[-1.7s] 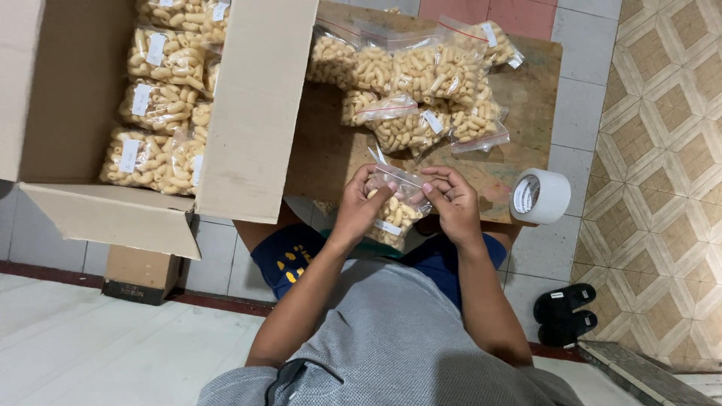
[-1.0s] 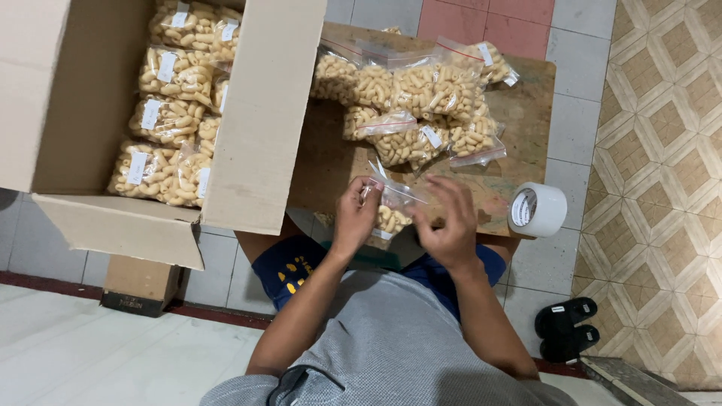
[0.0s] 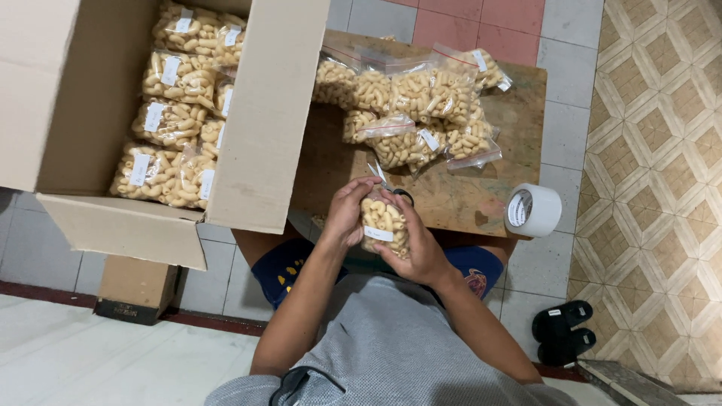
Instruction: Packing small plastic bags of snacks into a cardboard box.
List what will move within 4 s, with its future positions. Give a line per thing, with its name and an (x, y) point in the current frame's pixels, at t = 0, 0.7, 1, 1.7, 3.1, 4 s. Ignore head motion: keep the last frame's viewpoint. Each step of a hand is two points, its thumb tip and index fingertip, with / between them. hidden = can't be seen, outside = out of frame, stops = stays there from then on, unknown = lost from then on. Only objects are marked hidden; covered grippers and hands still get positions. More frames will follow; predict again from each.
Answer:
clear labelled bag of macaroni snacks: (384, 223) (429, 203) (424, 214) (415, 205) (394, 191) (373, 65)
left hand: (369, 185)/(377, 178) (391, 202)/(389, 177) (406, 206)/(385, 164) (416, 222)/(400, 172) (382, 199)/(367, 175) (91, 190)/(49, 170)
right hand: (372, 247)/(394, 196) (432, 216)/(470, 175) (426, 223)/(464, 173) (414, 215)/(449, 169) (396, 213)/(415, 179) (389, 85)/(373, 45)

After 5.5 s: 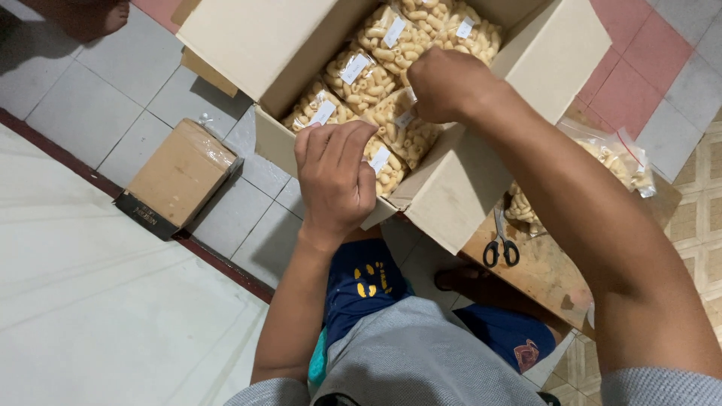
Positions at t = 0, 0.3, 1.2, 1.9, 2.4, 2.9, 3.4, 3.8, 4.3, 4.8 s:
clear zip bag of macaroni snacks: (519, 205) (519, 205) (519, 205) (519, 205) (536, 201) (569, 250) (528, 261) (520, 266) (526, 269) (524, 270)
left hand: (360, 161)/(373, 131) (361, 159)/(375, 130) (369, 169)/(386, 137) (445, 182)/(460, 164) (538, 234)/(561, 229) (606, 293)/(605, 229) (566, 261)/(564, 255) (578, 262)/(573, 251) (574, 278)/(573, 264) (568, 273)/(573, 249)
right hand: (420, 113)/(425, 94) (420, 124)/(377, 100) (621, 180)/(638, 114) (651, 264)/(661, 250) (580, 230)/(593, 208) (652, 275)/(658, 272) (594, 288)/(622, 259) (584, 268)/(590, 266) (601, 272)/(606, 266) (604, 275)/(613, 265)

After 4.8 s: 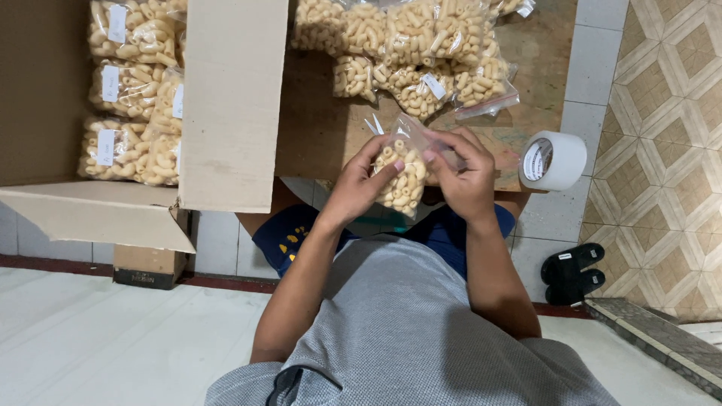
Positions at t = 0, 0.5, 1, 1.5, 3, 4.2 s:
clear zip bag of macaroni snacks: (403, 171) (407, 186) (413, 198) (413, 195) (424, 164) (309, 192)
left hand: (401, 163)/(402, 134) (404, 185)/(410, 155) (411, 195)/(419, 165) (413, 196)/(414, 174) (369, 164)/(373, 145) (339, 199)/(322, 155)
right hand: (424, 149)/(428, 133) (439, 153)/(448, 132) (438, 157)/(438, 152) (443, 147)/(447, 150) (413, 188)/(437, 146) (323, 213)/(296, 163)

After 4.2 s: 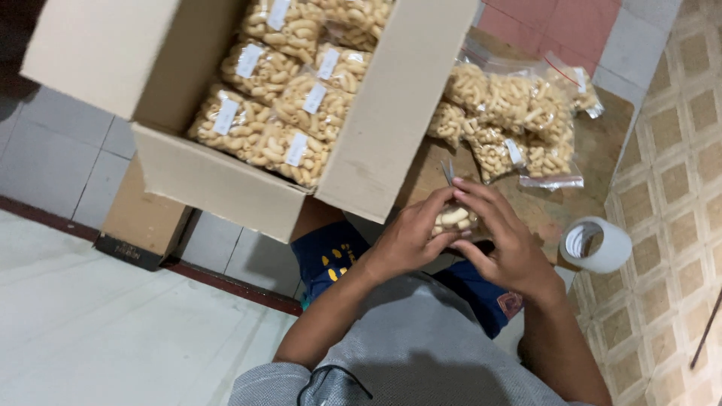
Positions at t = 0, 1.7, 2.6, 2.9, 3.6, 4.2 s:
clear zip bag of macaroni snacks: (456, 219) (343, 56) (341, 67) (331, 45) stops
left hand: (462, 232)/(466, 188) (281, 119)/(226, 79) (270, 110)/(239, 84) (272, 113)/(242, 85) (268, 107)/(244, 81) (270, 104)/(247, 77)
right hand: (450, 240)/(452, 189) (337, 50)/(312, 16) (321, 57)/(302, 29) (307, 48)/(246, 16) (301, 101)/(243, 45) (328, 114)/(238, 50)

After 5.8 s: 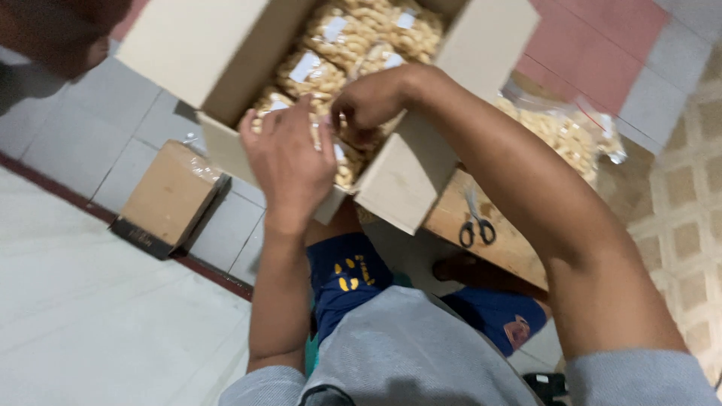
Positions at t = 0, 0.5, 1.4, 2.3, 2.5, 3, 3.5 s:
pair of clear zip bags of macaroni snacks: hidden hidden (565, 152) (675, 158) (667, 142) (532, 149) (532, 149)
left hand: (328, 118)/(313, 100) (324, 122)/(323, 105) (516, 262)/(535, 262) (507, 261)/(513, 257) (499, 266)/(504, 263) (477, 259)/(482, 254) (501, 262)/(509, 257)

